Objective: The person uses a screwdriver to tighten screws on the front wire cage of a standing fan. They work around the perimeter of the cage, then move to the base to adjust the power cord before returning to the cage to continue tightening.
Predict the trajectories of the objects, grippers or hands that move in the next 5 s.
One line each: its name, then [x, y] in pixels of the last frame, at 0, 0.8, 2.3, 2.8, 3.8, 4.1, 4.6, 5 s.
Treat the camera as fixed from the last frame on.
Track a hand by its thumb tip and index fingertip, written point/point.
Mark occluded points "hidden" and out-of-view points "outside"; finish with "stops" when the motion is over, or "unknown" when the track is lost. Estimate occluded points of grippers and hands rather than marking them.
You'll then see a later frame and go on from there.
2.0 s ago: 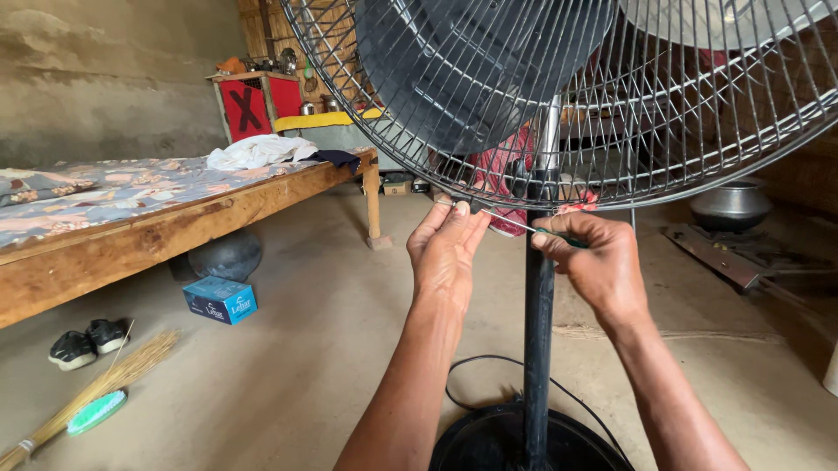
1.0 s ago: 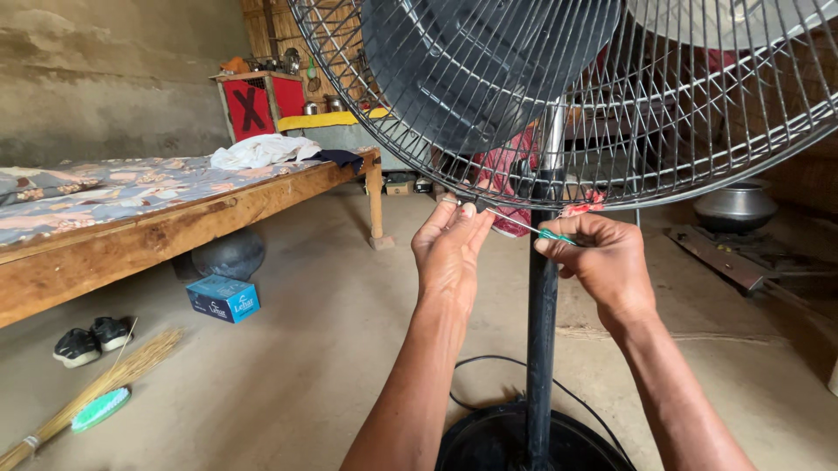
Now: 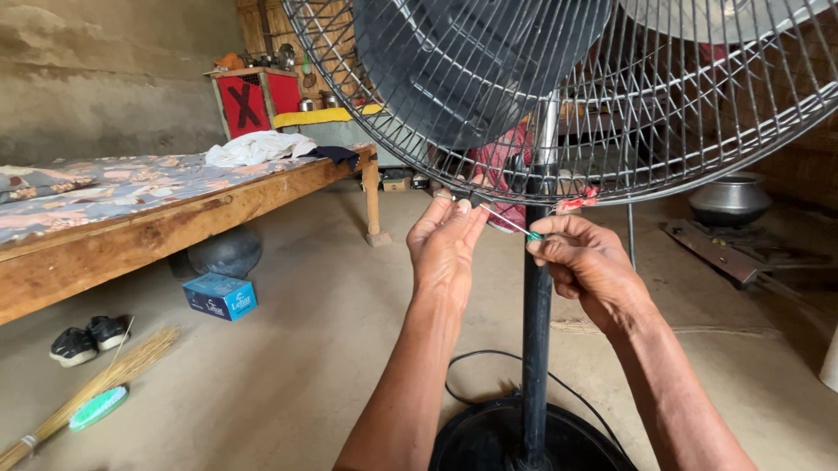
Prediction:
right hand: [538, 245]/[536, 234] [543, 226]/[541, 241] [538, 234]/[535, 236] [535, 243]/[537, 240] [529, 239]/[534, 234] [516, 244]/[525, 229] [530, 246]/[530, 239] [530, 237]/[528, 234]

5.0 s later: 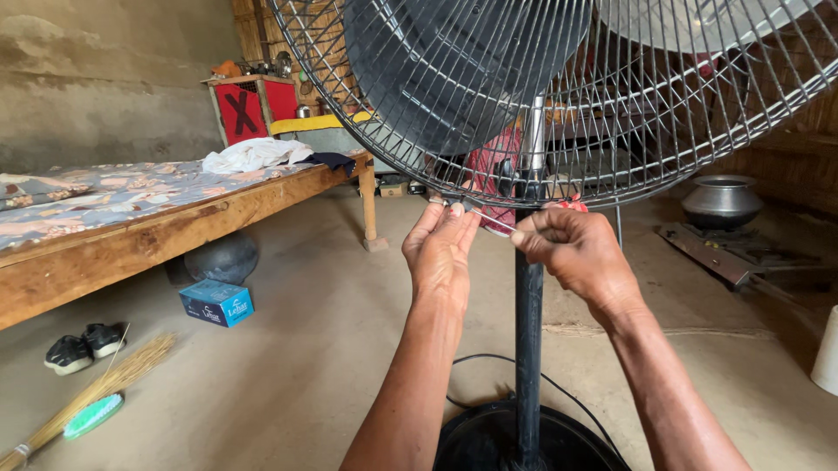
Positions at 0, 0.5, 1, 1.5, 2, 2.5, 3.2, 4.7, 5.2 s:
green-handled screwdriver: [519, 232] [526, 234] [530, 234] [523, 237] [528, 236] [532, 236] [538, 234] [614, 221] [617, 222]
metal fan cage clamp ring: [467, 201] [468, 202] [471, 206] [471, 204] [470, 203] [471, 203] [469, 205] [487, 213] [487, 209]
left hand: [460, 208]/[455, 189] [460, 208]/[458, 192] [459, 211]/[461, 191] [461, 211]/[462, 192] [461, 210]/[462, 190] [458, 206]/[459, 195] [451, 203]/[457, 200] [465, 216]/[476, 201] [467, 212]/[473, 203]
right hand: [521, 240]/[520, 237] [525, 243]/[519, 232] [536, 242]/[527, 223] [529, 240]/[523, 243] [526, 241]/[529, 227] [526, 244]/[526, 227] [535, 244]/[532, 230] [564, 205]/[562, 216] [568, 206]/[563, 210]

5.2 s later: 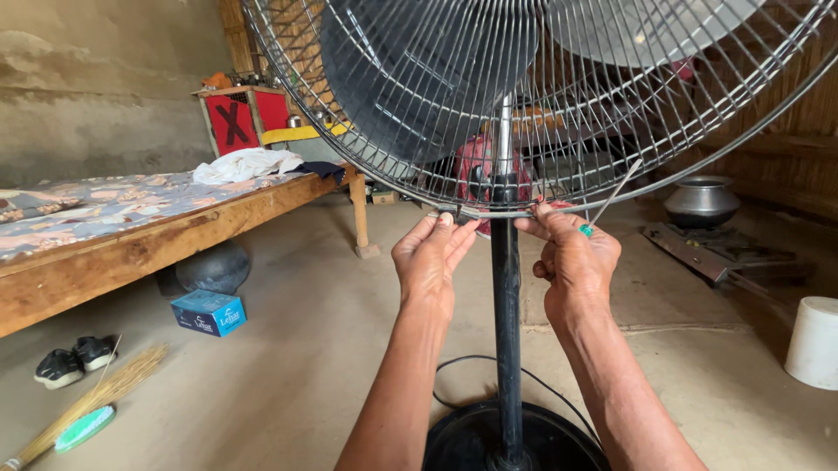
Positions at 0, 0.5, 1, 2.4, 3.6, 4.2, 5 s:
green-handled screwdriver: [591, 224] [595, 218] [592, 222] [605, 215] [603, 209] [604, 210] [594, 209]
metal fan cage clamp ring: [467, 215] [468, 221] [464, 224] [474, 207] [484, 201] stops
left hand: [448, 218]/[454, 209] [443, 210]/[445, 199] [445, 211]/[448, 204] [452, 207]/[453, 195] [475, 189]/[473, 192] [498, 213]/[463, 201] [483, 193]/[470, 180]
right hand: [544, 209]/[540, 213] [547, 208]/[543, 216] [542, 208]/[536, 211] [552, 196]/[545, 206] [547, 193]/[546, 208] [549, 189]/[547, 207] [542, 189]/[543, 212]

